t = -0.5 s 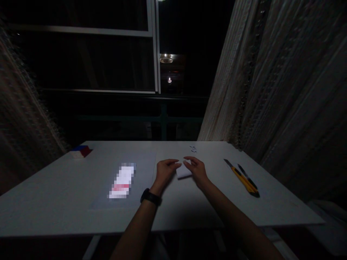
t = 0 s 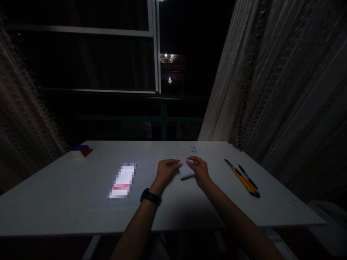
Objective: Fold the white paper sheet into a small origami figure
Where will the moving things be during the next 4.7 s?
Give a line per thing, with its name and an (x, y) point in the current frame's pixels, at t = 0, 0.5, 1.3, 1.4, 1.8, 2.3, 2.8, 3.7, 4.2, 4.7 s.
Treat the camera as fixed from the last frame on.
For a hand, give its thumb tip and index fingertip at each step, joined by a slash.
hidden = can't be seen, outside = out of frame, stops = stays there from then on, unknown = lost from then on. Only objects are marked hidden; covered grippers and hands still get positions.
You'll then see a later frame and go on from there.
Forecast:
white folded paper: (186, 170) (188, 172) (182, 163) (183, 162) (187, 163) (187, 167) (187, 169) (184, 168) (182, 164) (184, 165)
right hand: (187, 162)/(188, 160) (188, 163)/(189, 158) (188, 160)/(187, 157) (188, 161)/(188, 157) (190, 159)/(191, 153) (188, 161)/(187, 154) (187, 163)/(186, 156) stops

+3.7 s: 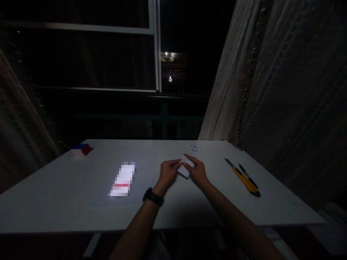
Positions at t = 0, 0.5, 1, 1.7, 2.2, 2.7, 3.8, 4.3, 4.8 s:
white folded paper: (184, 168) (182, 163) (184, 164) (186, 169) (185, 167) (185, 168) (189, 175) (188, 174) (187, 172)
left hand: (181, 164)/(181, 160) (177, 160)/(178, 155) (181, 162)/(182, 156) (183, 164)/(183, 160) (182, 161)/(180, 157) (181, 162)/(181, 160) (185, 168)/(186, 165) (184, 166)/(185, 166) (182, 163)/(182, 162)
right hand: (184, 164)/(185, 155) (183, 164)/(185, 155) (184, 164)/(186, 157) (187, 162)/(186, 160) (187, 163)/(185, 159) (187, 163)/(188, 155) (186, 167)/(185, 163) stops

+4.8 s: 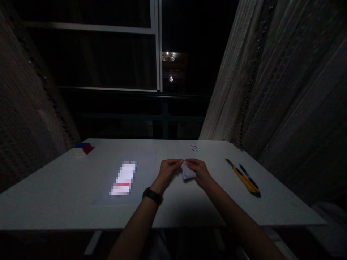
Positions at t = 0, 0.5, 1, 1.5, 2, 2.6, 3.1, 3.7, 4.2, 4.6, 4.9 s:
white folded paper: (188, 171) (187, 171) (186, 171) (186, 172) (186, 172) (186, 173) (179, 158) (176, 156) stops
left hand: (183, 162)/(183, 162) (184, 163)/(184, 161) (183, 165)/(182, 160) (182, 164)/(182, 162) (183, 164)/(182, 162) (183, 165)/(182, 163) (172, 157)/(171, 156) (168, 156)/(167, 155) stops
right hand: (186, 164)/(186, 161) (186, 162)/(186, 161) (185, 163)/(186, 157) (186, 163)/(187, 162) (186, 164)/(186, 163) (185, 164)/(186, 163) (178, 164)/(179, 158) (172, 166)/(176, 161) (174, 164)/(179, 160) stops

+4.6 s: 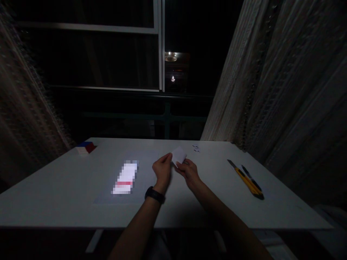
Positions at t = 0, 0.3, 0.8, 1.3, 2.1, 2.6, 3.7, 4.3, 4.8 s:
white folded paper: (178, 156) (178, 156) (180, 157) (181, 159) (181, 159) (180, 160) (178, 162) stops
right hand: (177, 164)/(181, 160) (176, 165)/(180, 162) (179, 162)/(184, 158) (182, 161)/(187, 156) (180, 162)/(185, 156) (180, 162)/(185, 156) (182, 162)/(187, 160) stops

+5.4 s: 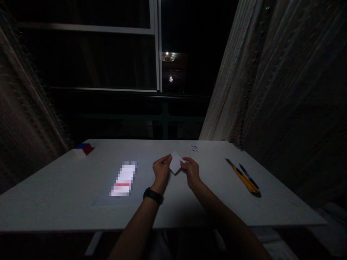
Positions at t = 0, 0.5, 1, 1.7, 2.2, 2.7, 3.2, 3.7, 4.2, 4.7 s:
white folded paper: (176, 163) (176, 163) (176, 160) (177, 164) (178, 173) (184, 175) (186, 176) (194, 169) (187, 175) (188, 176)
left hand: (172, 157)/(170, 155) (172, 157)/(170, 155) (174, 157)/(171, 152) (179, 162)/(175, 156) (179, 162)/(177, 163) (183, 167)/(183, 169) (184, 168)/(180, 173) (185, 171)/(185, 173) (186, 169)/(183, 173) (188, 168)/(185, 174)
right hand: (180, 162)/(183, 160) (184, 159)/(187, 158) (179, 159)/(180, 165) (181, 162)/(184, 165) (182, 166)/(184, 168) (181, 162)/(183, 166) (182, 162)/(185, 166) (193, 155)/(196, 160) (183, 163)/(186, 164) (187, 163)/(190, 164)

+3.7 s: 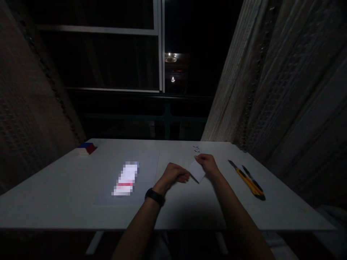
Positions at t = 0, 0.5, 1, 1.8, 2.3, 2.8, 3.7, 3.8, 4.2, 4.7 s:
white folded paper: (196, 170) (189, 176) (191, 177) (189, 178) (185, 178) (177, 169) (191, 175) (191, 175) (196, 171) (189, 169)
left hand: (187, 172)/(188, 175) (189, 170)/(185, 174) (191, 169)/(187, 176) (189, 170)/(186, 176) (186, 164)/(185, 165) (174, 157)/(173, 161) (188, 168)/(189, 172) (189, 169)/(189, 173) (189, 170)/(191, 174) (184, 162)/(184, 168)
right hand: (196, 156)/(198, 161) (186, 164)/(188, 165) (189, 164)/(192, 165) (197, 160)/(201, 162) (186, 167)/(188, 170) (189, 163)/(191, 166) (188, 162)/(190, 166) (188, 161)/(191, 166) (193, 158)/(195, 162) (191, 157)/(191, 162)

